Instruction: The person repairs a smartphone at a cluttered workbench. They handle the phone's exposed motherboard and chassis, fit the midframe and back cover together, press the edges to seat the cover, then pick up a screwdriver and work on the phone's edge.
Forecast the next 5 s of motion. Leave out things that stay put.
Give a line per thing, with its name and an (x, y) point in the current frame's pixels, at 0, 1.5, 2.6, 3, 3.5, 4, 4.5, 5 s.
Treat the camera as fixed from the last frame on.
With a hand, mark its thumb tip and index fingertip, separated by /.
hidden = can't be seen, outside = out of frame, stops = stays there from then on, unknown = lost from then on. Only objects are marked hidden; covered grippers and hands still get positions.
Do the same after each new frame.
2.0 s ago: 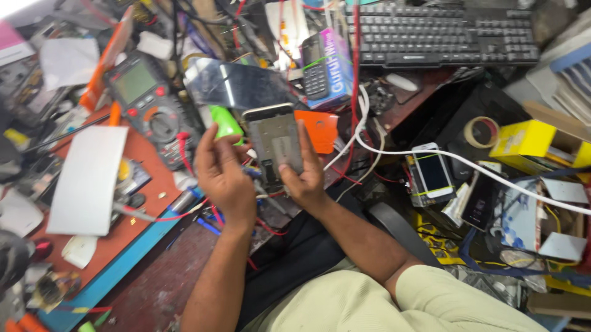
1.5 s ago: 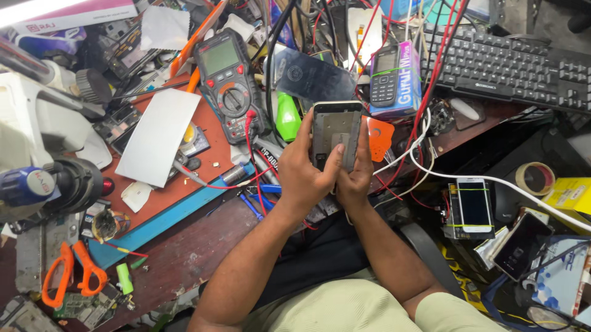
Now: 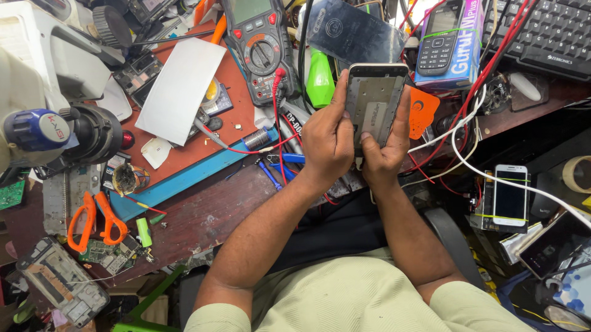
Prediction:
gold Samsung smartphone with exposed chassis: (374, 109) (365, 109) (373, 107) (377, 106) (382, 105) (386, 101) (389, 102) (390, 107)
left hand: (344, 117)/(344, 71) (377, 117)/(342, 74) (348, 98)/(343, 73) (352, 99)/(346, 74) (357, 98)/(350, 73) (360, 96)/(354, 70) (363, 98)/(357, 74) (375, 107)/(362, 85)
right hand: (366, 137)/(408, 89) (363, 126)/(400, 95) (374, 131)/(413, 91) (376, 129)/(420, 91) (378, 128)/(422, 91) (381, 128)/(422, 89) (385, 128)/(428, 90) (385, 131)/(427, 98)

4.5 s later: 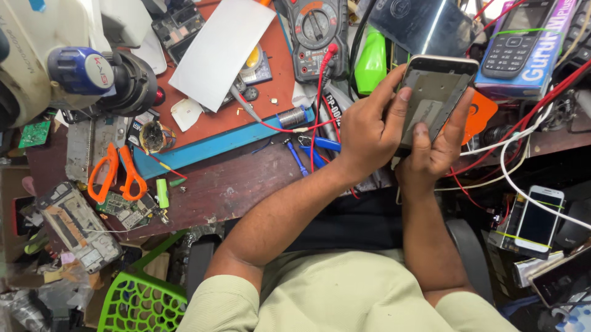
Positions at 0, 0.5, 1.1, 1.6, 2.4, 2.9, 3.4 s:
gold Samsung smartphone with exposed chassis: (432, 101) (432, 107) (346, 82) (323, 71) (397, 95) (379, 93) (320, 126)
left hand: (407, 93)/(406, 65) (418, 105)/(409, 79) (348, 74)/(324, 52) (318, 68)/(290, 45) (375, 80)/(384, 56) (352, 100)/(362, 38) (247, 115)/(336, 70)
right hand: (420, 128)/(477, 95) (418, 131)/(472, 104) (376, 136)/(386, 127) (393, 126)/(421, 99) (399, 124)/(399, 115) (400, 124)/(401, 125) (320, 170)/(318, 165)

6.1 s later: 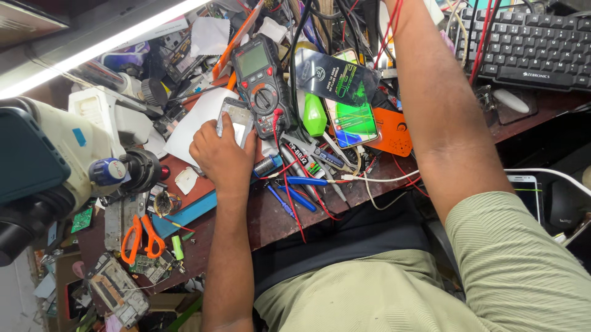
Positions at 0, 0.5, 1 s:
gold Samsung smartphone with exposed chassis: (235, 124) (237, 125) (244, 110)

